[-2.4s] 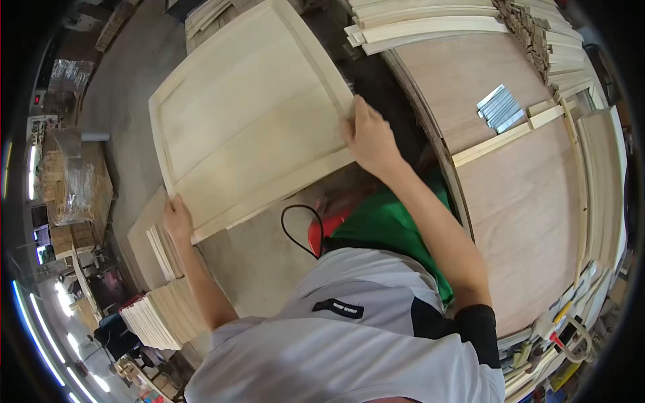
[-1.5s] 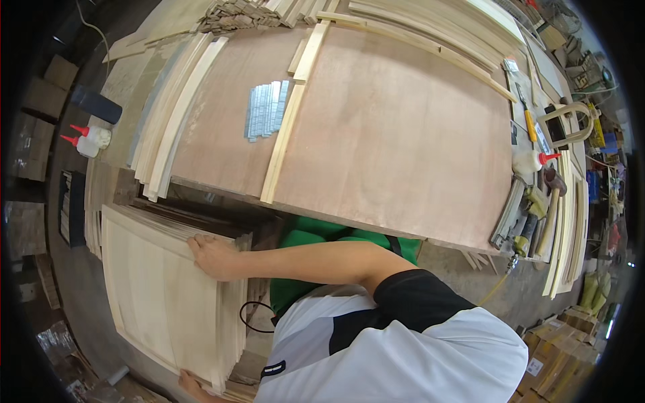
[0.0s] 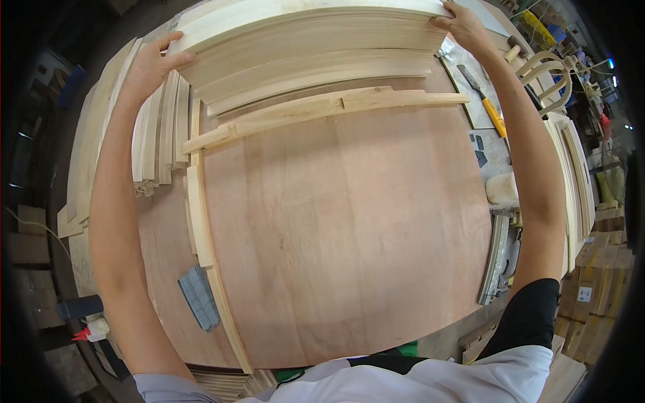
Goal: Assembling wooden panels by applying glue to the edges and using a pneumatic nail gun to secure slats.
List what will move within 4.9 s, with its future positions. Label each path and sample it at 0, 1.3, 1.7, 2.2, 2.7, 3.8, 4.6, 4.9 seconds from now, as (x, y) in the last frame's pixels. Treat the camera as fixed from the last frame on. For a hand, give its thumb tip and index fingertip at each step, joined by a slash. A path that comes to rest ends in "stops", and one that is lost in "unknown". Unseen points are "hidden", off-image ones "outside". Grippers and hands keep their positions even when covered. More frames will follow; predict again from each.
wide two-tone wooden board: (307, 6) (287, 83) (316, 180) (315, 159) (316, 185) (343, 331) (351, 319) (352, 299)
left hand: (190, 55)/(179, 34) (144, 122)/(148, 112) (214, 215)/(206, 194) (215, 187)/(208, 179) (206, 216)/(202, 200) (263, 354)/(241, 340) (258, 291)/(234, 274) (258, 294)/(236, 277)
right hand: (435, 23)/(443, 10) (469, 52)/(464, 51) (465, 161)/(467, 148) (446, 138)/(456, 127) (458, 168)/(467, 150) (474, 293)/(481, 278) (460, 236)/(467, 218) unknown

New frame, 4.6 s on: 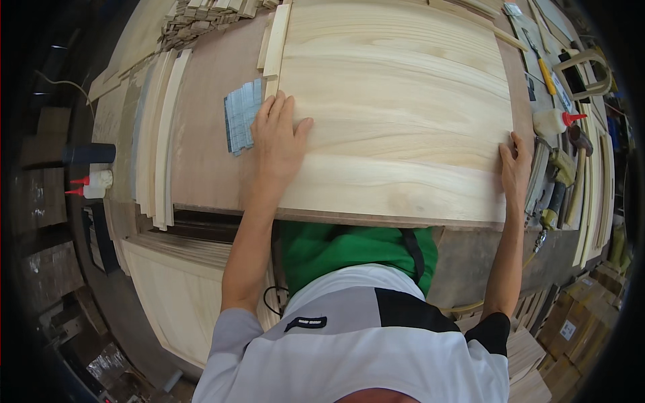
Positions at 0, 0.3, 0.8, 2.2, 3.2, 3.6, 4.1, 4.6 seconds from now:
glue bottle with red nozzle: (550, 122) (550, 122) (550, 122) (550, 122) (549, 111) (427, 161) (388, 119) (365, 90)
left hand: (306, 124)/(287, 100) (305, 127)/(288, 103) (370, 132)/(358, 97) (380, 220)/(381, 175) (362, 221)/(360, 212) (440, 185)/(424, 137) (384, 139)/(364, 99) (377, 176)/(374, 156)

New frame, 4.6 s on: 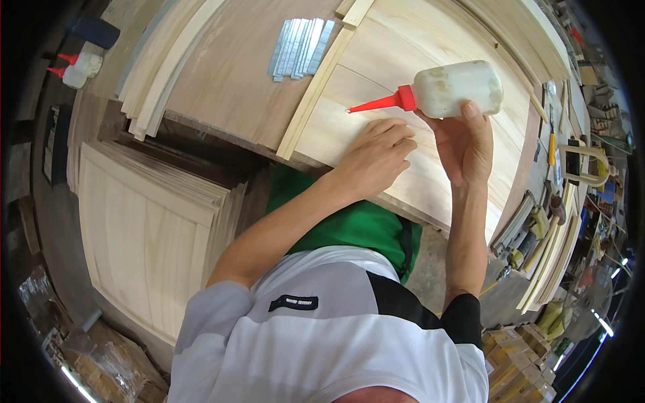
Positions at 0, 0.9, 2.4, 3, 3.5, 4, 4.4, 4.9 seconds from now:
glue bottle with red nozzle: (453, 90) (379, 97) (429, 20) outside outside outside (497, 21) (548, 92)
left hand: (407, 165)/(414, 146) (405, 162)/(408, 155) (405, 169)/(411, 153) (402, 174)/(409, 158) (400, 174)/(409, 157) (396, 172)/(407, 158) (391, 168)/(400, 157) (383, 164)/(391, 154)
right hand: (471, 100)/(454, 74) (380, 113)/(380, 81) (429, 20)/(430, 8) outside outside outside (497, 16)/(507, 14) (548, 86)/(554, 86)

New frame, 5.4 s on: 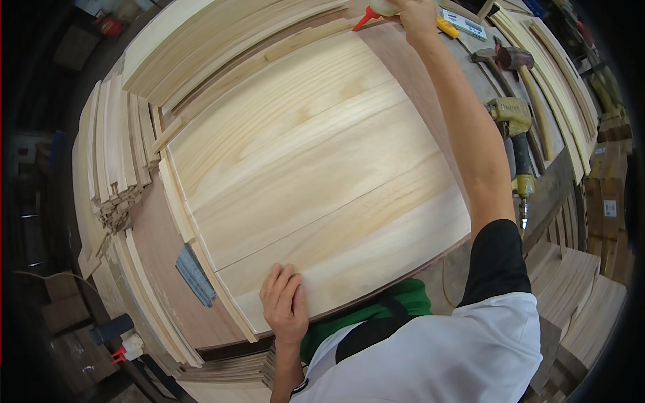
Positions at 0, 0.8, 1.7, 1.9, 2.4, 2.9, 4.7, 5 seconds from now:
glue bottle with red nozzle: (388, 5) (442, 47) (506, 134) (518, 160) (544, 218) (310, 345) (526, 242) (553, 227)
left hand: (301, 287)/(299, 278) (295, 280)/(296, 270) (294, 276)/(293, 265) (293, 275)/(293, 264) (291, 275)/(291, 261) (245, 267)/(243, 257) (240, 274)/(242, 266) (242, 277)/(241, 270)
right hand: outside (432, 33)/(434, 23) (499, 116)/(502, 100) (513, 143)/(514, 129) (540, 203)/(540, 180) (333, 312)/(327, 272) (527, 235)/(542, 211) (567, 222)/(558, 198)

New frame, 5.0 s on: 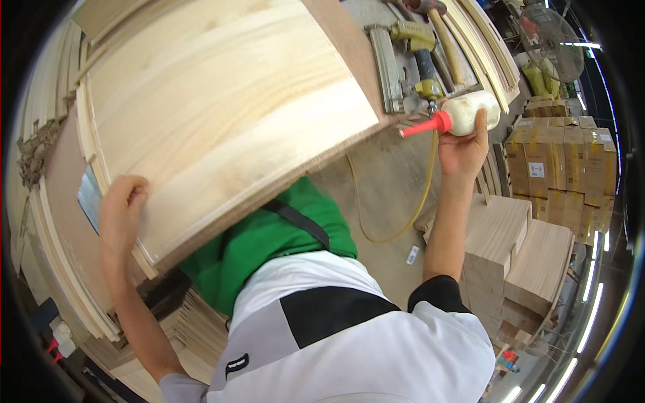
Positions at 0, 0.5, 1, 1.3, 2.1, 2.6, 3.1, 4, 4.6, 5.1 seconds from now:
glue bottle with red nozzle: (468, 113) (365, 2) (381, 9) (369, 3) stops
bundle of long wooden slats: (61, 262) (61, 262) (61, 262) (55, 267) (68, 257) (68, 253) (74, 245) (88, 227) stops
left hand: (138, 195)/(137, 186) (117, 225)/(113, 222) (104, 237)/(102, 236) (71, 259)/(62, 259) (55, 252)/(56, 268) (60, 244)/(56, 251) (67, 236)/(55, 237) (72, 222)/(65, 231) unknown
right hand: (483, 112)/(469, 98) (365, 7)/outside outside (350, 23)/(346, 13) (351, 65)/(347, 55) (339, 68)/(334, 56) (332, 74)/(329, 63) (335, 89)/(330, 76) (346, 86)/(341, 72) (325, 75)/(319, 61)

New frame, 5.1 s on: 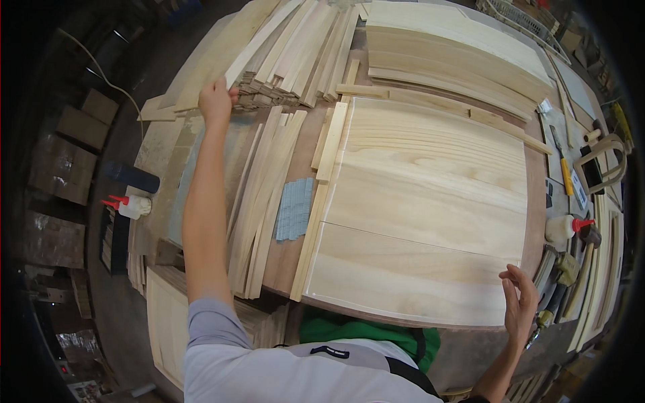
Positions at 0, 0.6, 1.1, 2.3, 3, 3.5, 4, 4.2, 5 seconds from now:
narrow wooden slat: (257, 42) (329, 173) (343, 203) (336, 213) (332, 214) (327, 204) (327, 194) (328, 192) (339, 204)
pneumatic nail gun: (556, 280) (556, 280) (556, 280) (556, 280) (556, 280) (556, 280) (553, 282) (550, 289) (506, 168)
left hand: (224, 80)/(229, 84) (291, 273)/(299, 259) (320, 298)/(319, 277) (329, 302)/(314, 275) (324, 297)/(313, 277) (355, 151)/(343, 129) (352, 131)/(344, 112) (347, 128)/(341, 115) (358, 130)/(349, 112)
right hand: (506, 280)/(510, 267) (384, 167)/(381, 157) (350, 171)/(361, 156) (346, 169)/(354, 157) (349, 165)/(357, 166) (469, 209)/(471, 197) (561, 290)/(567, 290) (560, 283)/(557, 286) (518, 163)/(522, 169)

